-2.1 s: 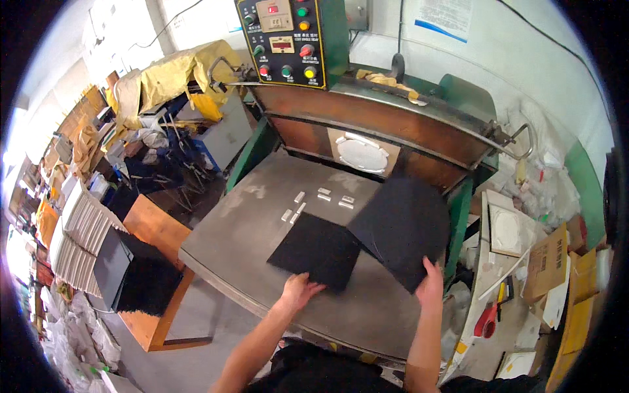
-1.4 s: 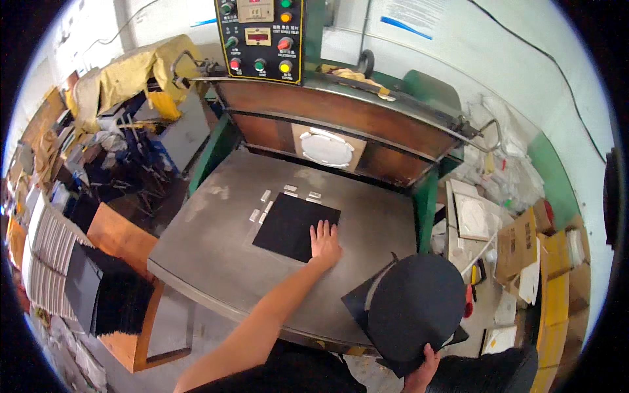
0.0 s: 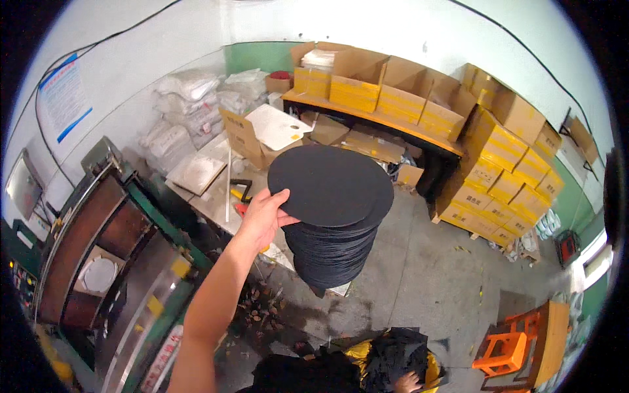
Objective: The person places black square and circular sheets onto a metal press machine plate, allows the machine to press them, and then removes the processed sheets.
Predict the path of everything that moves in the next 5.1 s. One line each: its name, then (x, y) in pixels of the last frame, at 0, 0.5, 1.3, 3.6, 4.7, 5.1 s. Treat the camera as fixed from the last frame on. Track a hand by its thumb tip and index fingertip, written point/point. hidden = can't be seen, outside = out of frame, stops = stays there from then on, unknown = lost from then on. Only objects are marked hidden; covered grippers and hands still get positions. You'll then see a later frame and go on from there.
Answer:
black sheet with die-cut disc: (322, 186) (327, 172) (327, 172) (327, 172) (327, 172) hidden
black sheet with die-cut disc: hidden hidden hidden (203, 295) (261, 192) (342, 181)
black sheet with die-cut disc: hidden hidden hidden (133, 333) (127, 317) (127, 317)
left hand: (292, 188)/(297, 184) (208, 258)/(219, 251) unknown
right hand: (404, 375)/(412, 374) (338, 321)/(340, 323) (247, 349)/(250, 348) (241, 292)/(235, 281) (423, 343)/(425, 342) (388, 381)/(397, 379)

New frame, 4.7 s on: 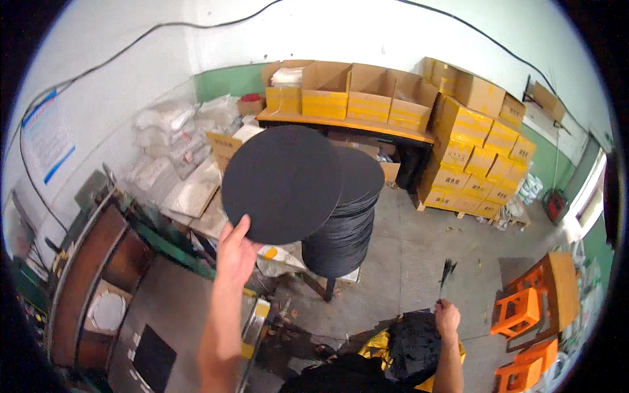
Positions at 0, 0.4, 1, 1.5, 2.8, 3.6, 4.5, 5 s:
black sheet with die-cut disc: (282, 184) (336, 172) (331, 172) stops
black sheet with die-cut disc: (154, 358) (154, 358) (154, 358) (154, 358) (154, 358) (152, 358) (212, 308) (214, 332)
black sheet with die-cut disc: hidden hidden hidden hidden outside outside (152, 360) (150, 359)
left hand: (246, 218)/(249, 203) (312, 178)/(313, 178) (218, 328)/(221, 322) unknown
right hand: (439, 305)/(440, 304) (415, 359)/(423, 356) (358, 311)/(358, 311) (302, 351)/(302, 348) (147, 357)/(148, 358) (158, 339)/(159, 339) (249, 291)/(245, 284) (256, 322)/(253, 312)

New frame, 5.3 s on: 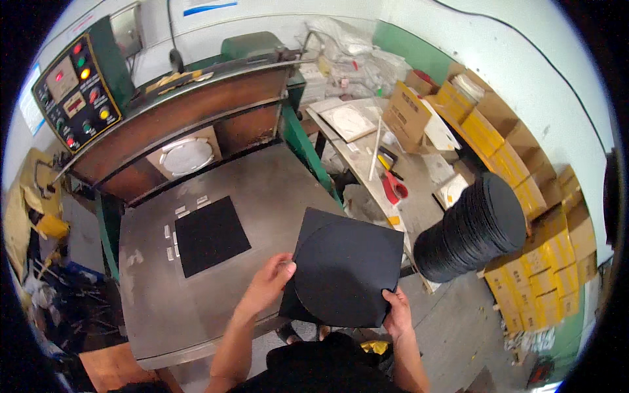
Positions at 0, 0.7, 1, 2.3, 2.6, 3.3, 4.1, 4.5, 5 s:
black sheet with die-cut disc: (346, 268) (412, 298) (435, 283) hidden hidden hidden hidden hidden (503, 209)
black sheet with die-cut disc: (211, 237) (211, 237) (211, 237) (211, 237) (211, 237) (211, 237) (207, 227) (278, 185) (327, 242)
black sheet with die-cut disc: outside outside outside outside outside outside (239, 313) (207, 238) (203, 238)
black offcut trim: hidden (436, 289) (454, 319) hidden hidden hidden hidden hidden hidden
left hand: (289, 264)/(292, 257) (388, 296)/(385, 286) (408, 275)/(405, 259) (265, 334)/(257, 327) outside outside (244, 351)/(241, 342) (222, 258)/(222, 256) (248, 225)/(230, 213)
right hand: (385, 294)/(382, 283) (425, 316)/(418, 313) (451, 334)/(444, 335) (386, 306)/(383, 308) (348, 310)/(349, 311) (268, 329)/(265, 328) (236, 216)/(238, 216) (324, 196)/(318, 189) (378, 262)/(376, 245)

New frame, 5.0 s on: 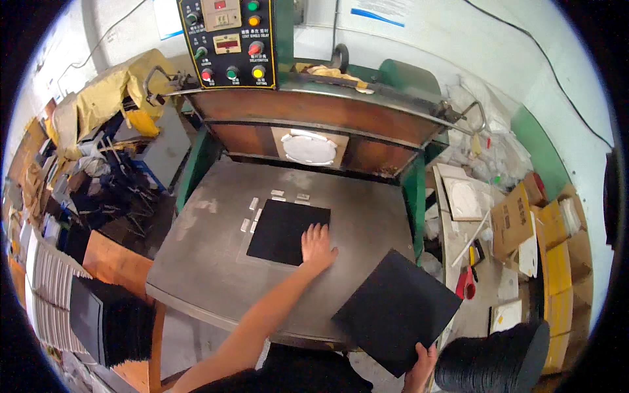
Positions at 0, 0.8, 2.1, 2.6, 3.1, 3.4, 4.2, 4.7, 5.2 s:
black sheet with die-cut disc: (397, 311) (424, 382) (530, 366) stops
black sheet with die-cut disc: (288, 232) (298, 223) (298, 223) (298, 223) (298, 223) (298, 223) (312, 212) (419, 303) (401, 321)
black sheet with die-cut disc: (85, 316) (85, 316) (85, 316) (94, 309) (103, 342) (127, 318) (286, 280) (296, 234) (289, 231)
left hand: (333, 245)/(324, 226) (400, 364)/(405, 353) (312, 332)/(310, 319) (102, 357)/(105, 358) (115, 389)/(114, 384) (123, 366)/(121, 356) (280, 308)/(282, 303) (312, 261)/(295, 252) (329, 240)/(325, 227)
right hand: (417, 346)/(425, 332) outside (388, 380)/(387, 381) (351, 356)/(353, 353) (313, 345)/(313, 340) (359, 228)/(355, 224) (347, 225)/(343, 220) (438, 327)/(438, 316) (425, 359)/(430, 350)

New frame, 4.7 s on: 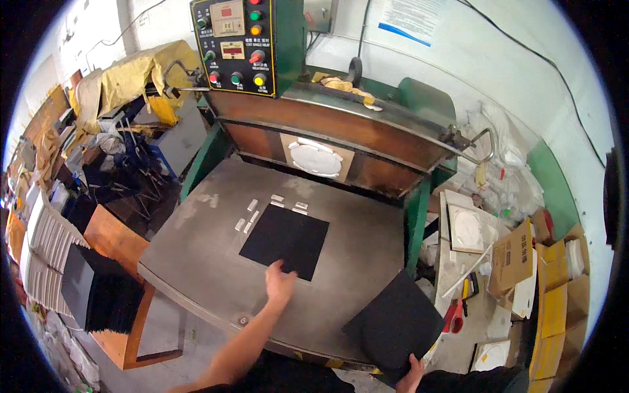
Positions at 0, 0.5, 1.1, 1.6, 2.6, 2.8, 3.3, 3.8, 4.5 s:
black sheet with die-cut disc: (397, 327) (373, 342) (368, 378) outside hidden hidden hidden hidden hidden
black sheet with die-cut disc: (77, 285) (77, 285) (77, 285) (77, 285) (77, 285) (77, 285) (80, 289) (83, 321) (239, 334)
left hand: (296, 269)/(281, 258) (318, 251)/(316, 238) (343, 362)/(349, 357) (504, 383)/(509, 376) (267, 345)/(270, 337) (124, 328)/(123, 324) (86, 332)/(86, 331) (81, 346)/(83, 341) (209, 350)/(210, 337)
right hand: (413, 354)/(416, 343) (392, 385)/(399, 377) outside outside outside (346, 384)/(345, 385) (304, 367)/(307, 363) (277, 354)/(283, 346) (328, 244)/(329, 247)

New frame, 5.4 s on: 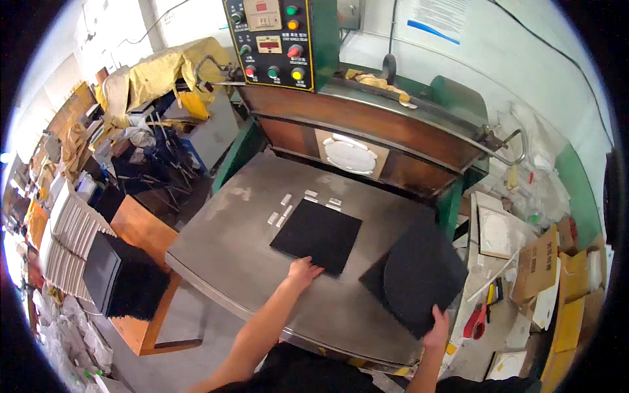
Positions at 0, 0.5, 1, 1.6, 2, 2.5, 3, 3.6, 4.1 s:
black sheet with die-cut disc: (420, 278) (408, 336) (386, 370) outside hidden hidden hidden hidden hidden
black square sheet: (101, 270) (101, 270) (101, 270) (101, 270) (101, 270) (101, 270) (101, 270) (108, 265) (102, 287)
left hand: (311, 260)/(312, 259) (356, 250)/(353, 235) (365, 329)/(374, 327) outside/(416, 392) unknown
right hand: (436, 307)/(438, 296) (414, 377)/(429, 365) outside outside outside outside (360, 382)/(361, 380) (323, 357)/(325, 357) (312, 357)/(315, 351)

